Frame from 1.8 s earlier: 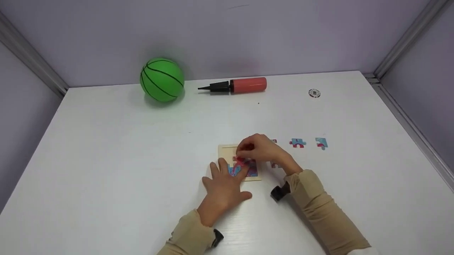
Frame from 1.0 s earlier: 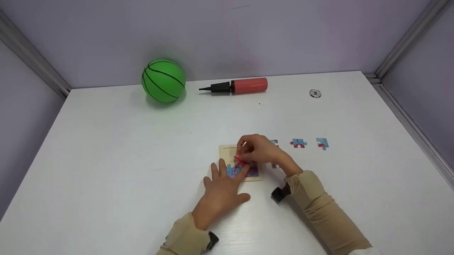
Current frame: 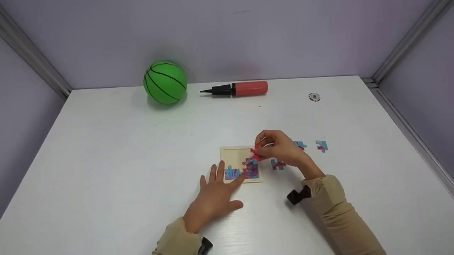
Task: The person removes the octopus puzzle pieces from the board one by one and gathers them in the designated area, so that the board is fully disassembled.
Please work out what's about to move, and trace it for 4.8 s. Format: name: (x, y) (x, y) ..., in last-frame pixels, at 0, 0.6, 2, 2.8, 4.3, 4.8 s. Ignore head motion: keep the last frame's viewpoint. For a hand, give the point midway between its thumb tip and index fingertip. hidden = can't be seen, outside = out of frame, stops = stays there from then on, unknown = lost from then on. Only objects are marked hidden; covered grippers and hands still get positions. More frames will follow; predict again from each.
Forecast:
mostly red center puzzle piece: (257, 154) (292, 158) (306, 165) hidden (307, 164) (307, 164)
right hand: (255, 147) (290, 152) (303, 157) (258, 155) (248, 159) (249, 159)

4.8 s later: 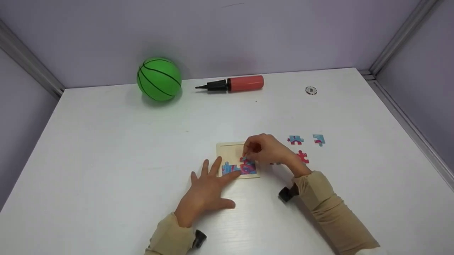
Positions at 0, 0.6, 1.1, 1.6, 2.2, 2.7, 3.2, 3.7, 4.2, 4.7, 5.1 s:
red and light blue edge puzzle piece: (248, 160) (247, 155) (275, 150) (300, 148) (320, 152) (324, 155) stops
right hand: (246, 155) (248, 149) (275, 147) (299, 144) (319, 149) (323, 149) (324, 147) (302, 145) (256, 149) (227, 155) (227, 159)

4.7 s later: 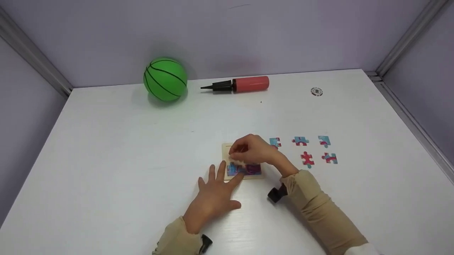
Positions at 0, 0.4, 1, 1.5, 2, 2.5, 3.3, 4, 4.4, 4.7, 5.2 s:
blue corner puzzle piece: (232, 170) (232, 170) (232, 170) (232, 170) (236, 151) (250, 151) (279, 168) (284, 176) (285, 179) stops
right hand: (232, 156) (232, 159) (232, 161) (233, 161) (237, 144) (251, 144) (277, 161) (283, 168) (285, 170) stops

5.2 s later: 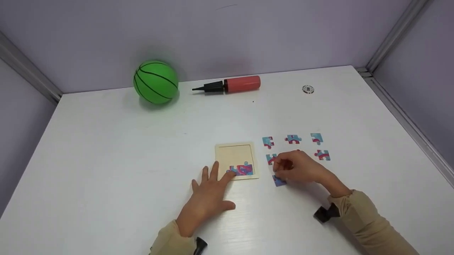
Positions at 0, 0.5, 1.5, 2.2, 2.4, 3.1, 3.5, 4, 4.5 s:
blue and magenta edge puzzle piece: (236, 169) (236, 169) (235, 172) (234, 170) (233, 169) (243, 166) (266, 169) (291, 171) (303, 173)
left hand: (235, 188) (247, 186) stops
right hand: (277, 171) (262, 163) (231, 164) (232, 165) (233, 163) (242, 159) (264, 165) (289, 166) (301, 168)

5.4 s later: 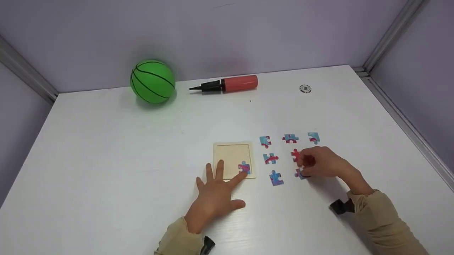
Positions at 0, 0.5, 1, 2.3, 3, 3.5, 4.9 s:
magenta and blue corner puzzle piece: (244, 168) (244, 168) (244, 168) (245, 169) (245, 167) (269, 158) (327, 173)
right hand: (301, 168) (296, 163) (263, 161) (243, 164) (244, 161) (269, 152) (323, 167)

